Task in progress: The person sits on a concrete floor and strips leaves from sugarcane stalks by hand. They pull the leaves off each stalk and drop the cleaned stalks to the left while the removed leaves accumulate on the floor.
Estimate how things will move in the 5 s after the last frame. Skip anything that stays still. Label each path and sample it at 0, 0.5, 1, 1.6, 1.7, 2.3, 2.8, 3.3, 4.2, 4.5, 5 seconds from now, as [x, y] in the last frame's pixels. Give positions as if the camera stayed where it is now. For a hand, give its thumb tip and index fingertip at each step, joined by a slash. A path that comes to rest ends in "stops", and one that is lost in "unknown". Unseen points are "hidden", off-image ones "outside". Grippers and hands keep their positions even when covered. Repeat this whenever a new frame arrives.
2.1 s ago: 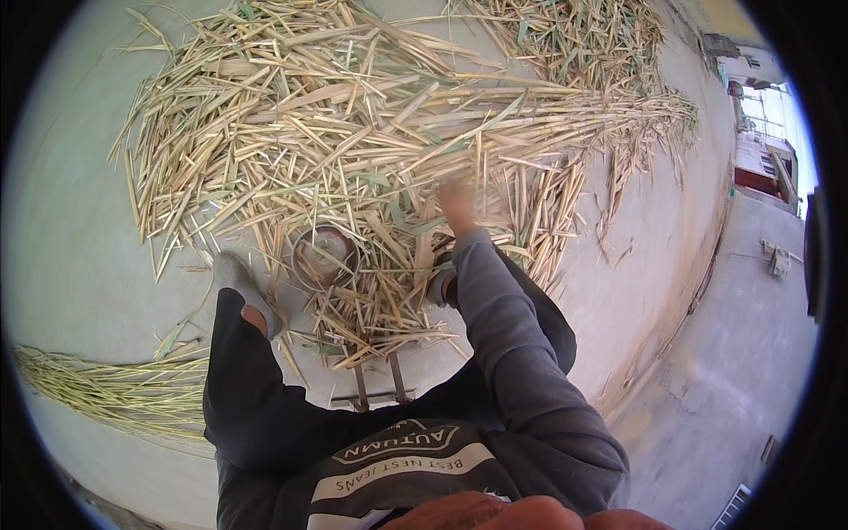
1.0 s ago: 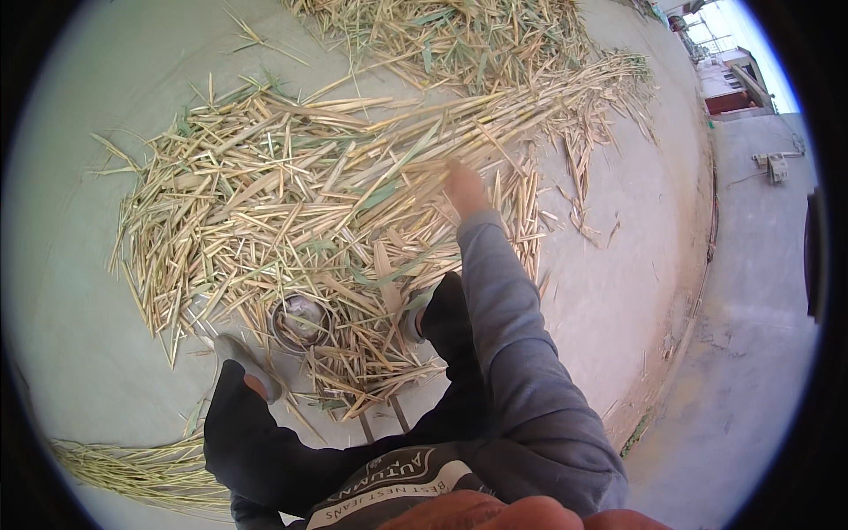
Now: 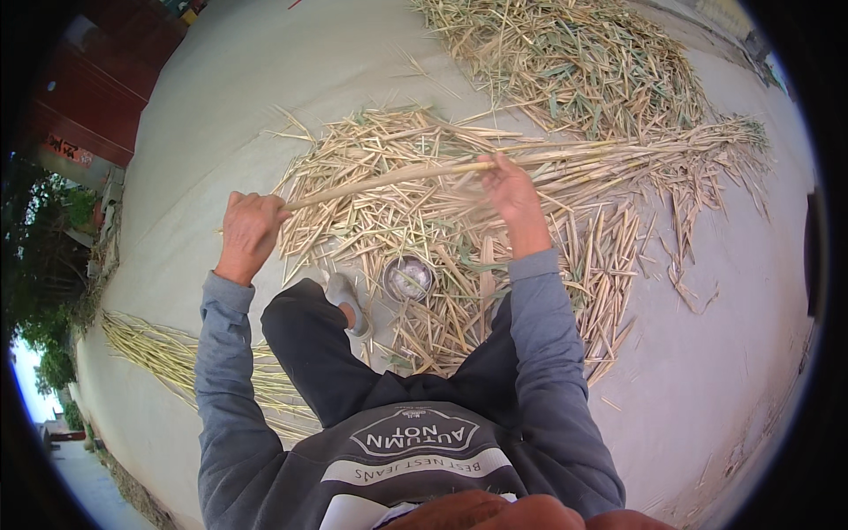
long sugarcane stalk: [477, 167] [455, 177] [449, 176] [447, 170] [445, 173] [446, 184] [450, 172] [412, 175] [407, 181] [404, 189] [398, 194]
left hand: [289, 214]/[280, 211] [400, 199]/[386, 193] [372, 208]/[351, 204] [377, 197]/[347, 198] [378, 197]/[351, 198] [255, 247]/[239, 253] [375, 197]/[351, 201] [309, 210]/[292, 213] [296, 220]/[276, 223] [353, 219]/[341, 203] [328, 153]/[321, 155]
right hand: [499, 152]/[489, 155] [480, 158]/[467, 166] [505, 148]/[492, 156] [497, 154]/[486, 167] [505, 153]/[494, 165] [544, 155]/[536, 160] [510, 152]/[497, 158] [505, 148]/[492, 157] [504, 146]/[493, 156] [480, 155]/[473, 167] [471, 160]/[456, 169]

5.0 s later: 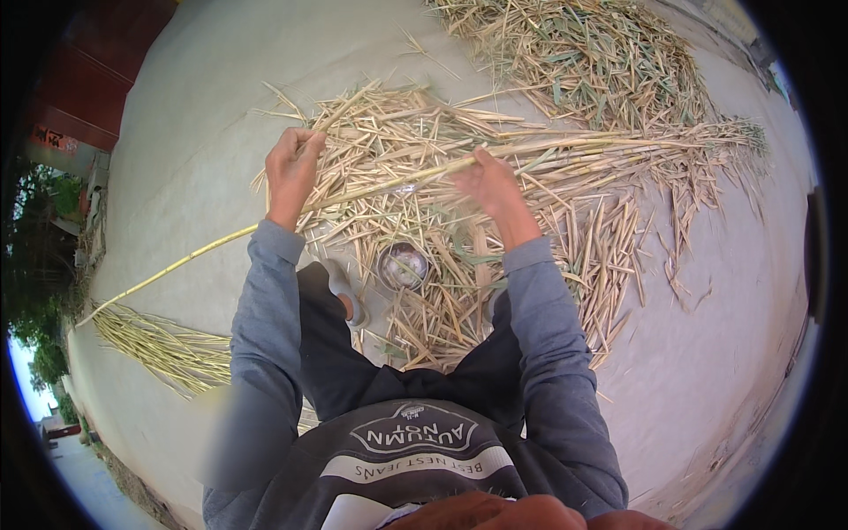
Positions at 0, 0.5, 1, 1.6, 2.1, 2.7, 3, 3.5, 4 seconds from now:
long sugarcane stalk: [398, 182] [395, 168] [403, 160] [356, 153] [355, 183] [358, 162] [374, 161] [390, 171] [377, 151]
left hand: [323, 137]/[315, 138] [350, 189]/[337, 188] [384, 174]/[371, 164] [347, 167]/[342, 165] [359, 193]/[351, 184] [351, 175]/[345, 170] [351, 178]/[349, 179] [368, 185]/[359, 183] [357, 167]/[350, 162]
right hand: [478, 148]/[462, 157] [490, 132]/[480, 145] [438, 142]/[433, 157] [496, 137]/[493, 145] [403, 280]/[416, 265] [443, 209]/[445, 190] [436, 134]/[431, 123] [439, 144]/[441, 152] [482, 166]/[486, 164]

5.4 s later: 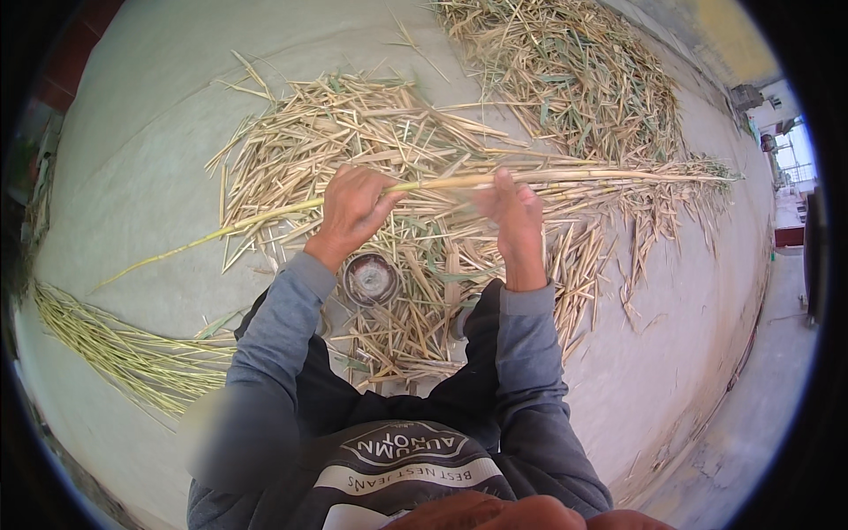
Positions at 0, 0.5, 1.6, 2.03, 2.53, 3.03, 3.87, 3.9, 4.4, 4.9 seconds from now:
long sugarcane stalk: [411, 185] [416, 176] [441, 190] [426, 189] [400, 169] [418, 188] [384, 198] [382, 197] [384, 206] [389, 207]
left hand: [405, 198]/[389, 190] [398, 183]/[385, 179] [427, 195]/[413, 195] [400, 196]/[387, 196] [374, 180]/[360, 181] [408, 198]/[396, 181] [357, 156]/[343, 148] [364, 162]/[350, 151] [388, 174]/[388, 177] [376, 221]/[363, 213]
right hand: [501, 170]/[491, 184] [518, 184]/[506, 191] [521, 177]/[506, 179] [563, 178]/[551, 176] [520, 219]/[527, 214] [540, 172]/[533, 171] [530, 181]/[526, 175] [528, 181]/[525, 174] [521, 173]/[523, 160] [548, 171]/[541, 174]

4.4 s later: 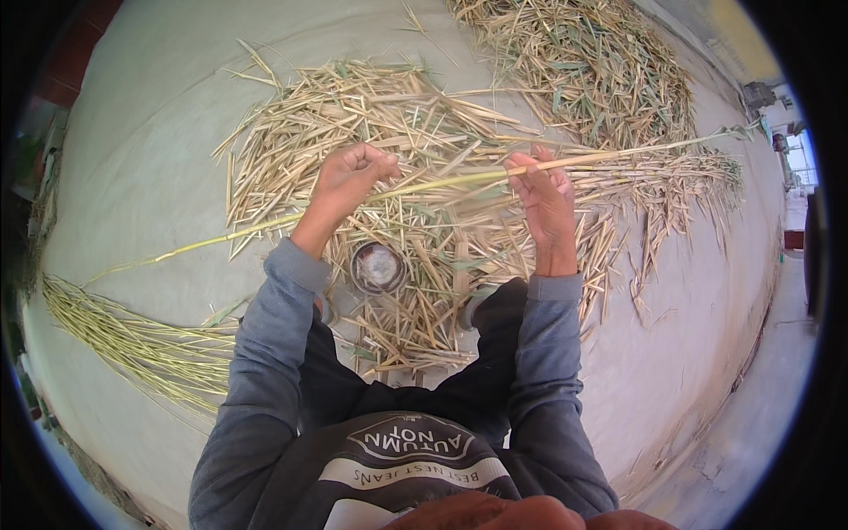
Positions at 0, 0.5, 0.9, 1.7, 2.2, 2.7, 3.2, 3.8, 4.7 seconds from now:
long sugarcane stalk: [391, 193] [396, 194] [346, 202] [317, 194] [314, 195] [321, 201] [341, 196] [308, 208] [295, 209]
left hand: [395, 161]/[394, 163] [382, 209]/[368, 201] [435, 190]/[426, 177] [408, 190]/[398, 184] [391, 177]/[380, 169] [408, 192]/[401, 186] [347, 144]/[332, 149] [396, 185]/[390, 184] [381, 168]/[377, 176]
right hand: [533, 162]/[535, 148] [560, 160]/[553, 163] [487, 155]/[482, 173] [508, 146]/[505, 166] [515, 153]/[506, 178] [497, 151]/[491, 175] [517, 151]/[512, 169] [512, 150]/[504, 152] [518, 170]/[506, 158]

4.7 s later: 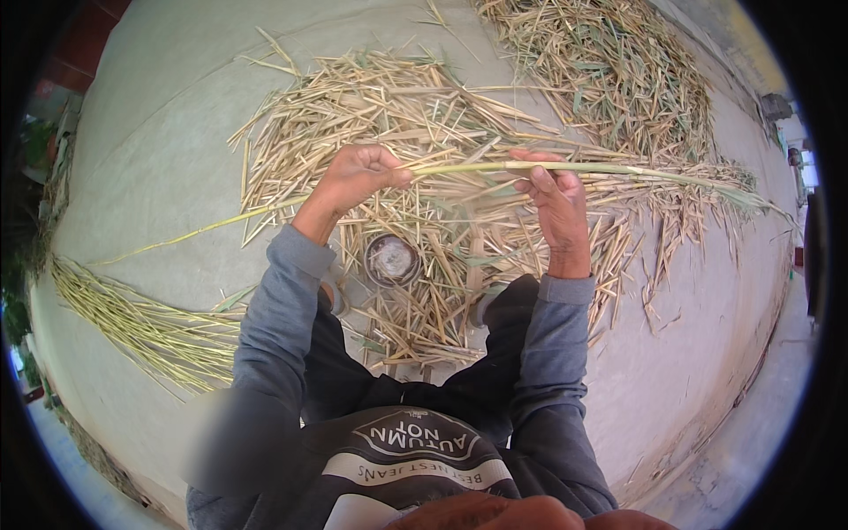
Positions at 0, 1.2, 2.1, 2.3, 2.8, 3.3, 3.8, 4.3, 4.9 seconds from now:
long sugarcane stalk: [311, 197] [351, 174] [321, 193] [321, 189] [330, 180] [352, 196] [355, 198] [357, 194] [336, 182]
long green leaf: hidden hidden [680, 214] [681, 213] [671, 199] [661, 168] [605, 170] [487, 37] hidden
left hand: [401, 159]/[396, 168] [443, 176]/[430, 172] [422, 189]/[409, 188] [421, 182]/[408, 182] [413, 176]/[401, 174] [446, 186]/[435, 182] [463, 194]/[457, 184] [380, 119]/[378, 120] [441, 179]/[432, 179]
right hand: [539, 169]/[528, 156] [534, 161]/[527, 165] [533, 197]/[530, 198] [555, 211]/[562, 199] [581, 170]/[577, 166] [525, 168]/[522, 164] [505, 167]/[490, 179] [514, 165]/[493, 168] [534, 168]/[523, 161]

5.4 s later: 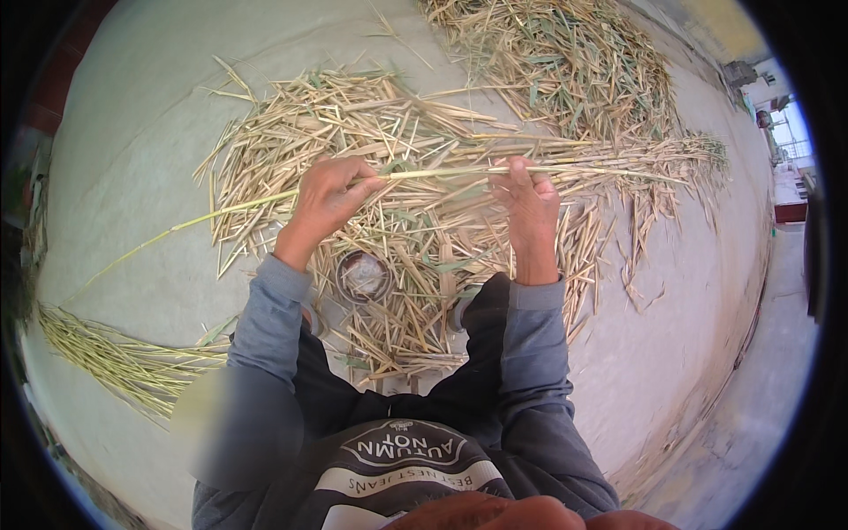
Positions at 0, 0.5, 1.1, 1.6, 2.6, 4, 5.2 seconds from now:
long sugarcane stalk: [292, 193] [267, 203] [284, 195] [265, 197] [277, 198] [290, 207] [299, 194]
left hand: [383, 187]/[375, 182] [355, 170]/[351, 180] [363, 181]/[355, 184] [350, 185]/[340, 184] [369, 175]/[360, 178] [382, 193]/[374, 191] [389, 177]/[381, 178]
right hand: [519, 159]/[512, 160] [501, 197]/[506, 190] [534, 158]/[528, 160] [556, 161]/[551, 163] [545, 207]/[563, 191] [533, 168]/[526, 160] [488, 205]/[507, 195]

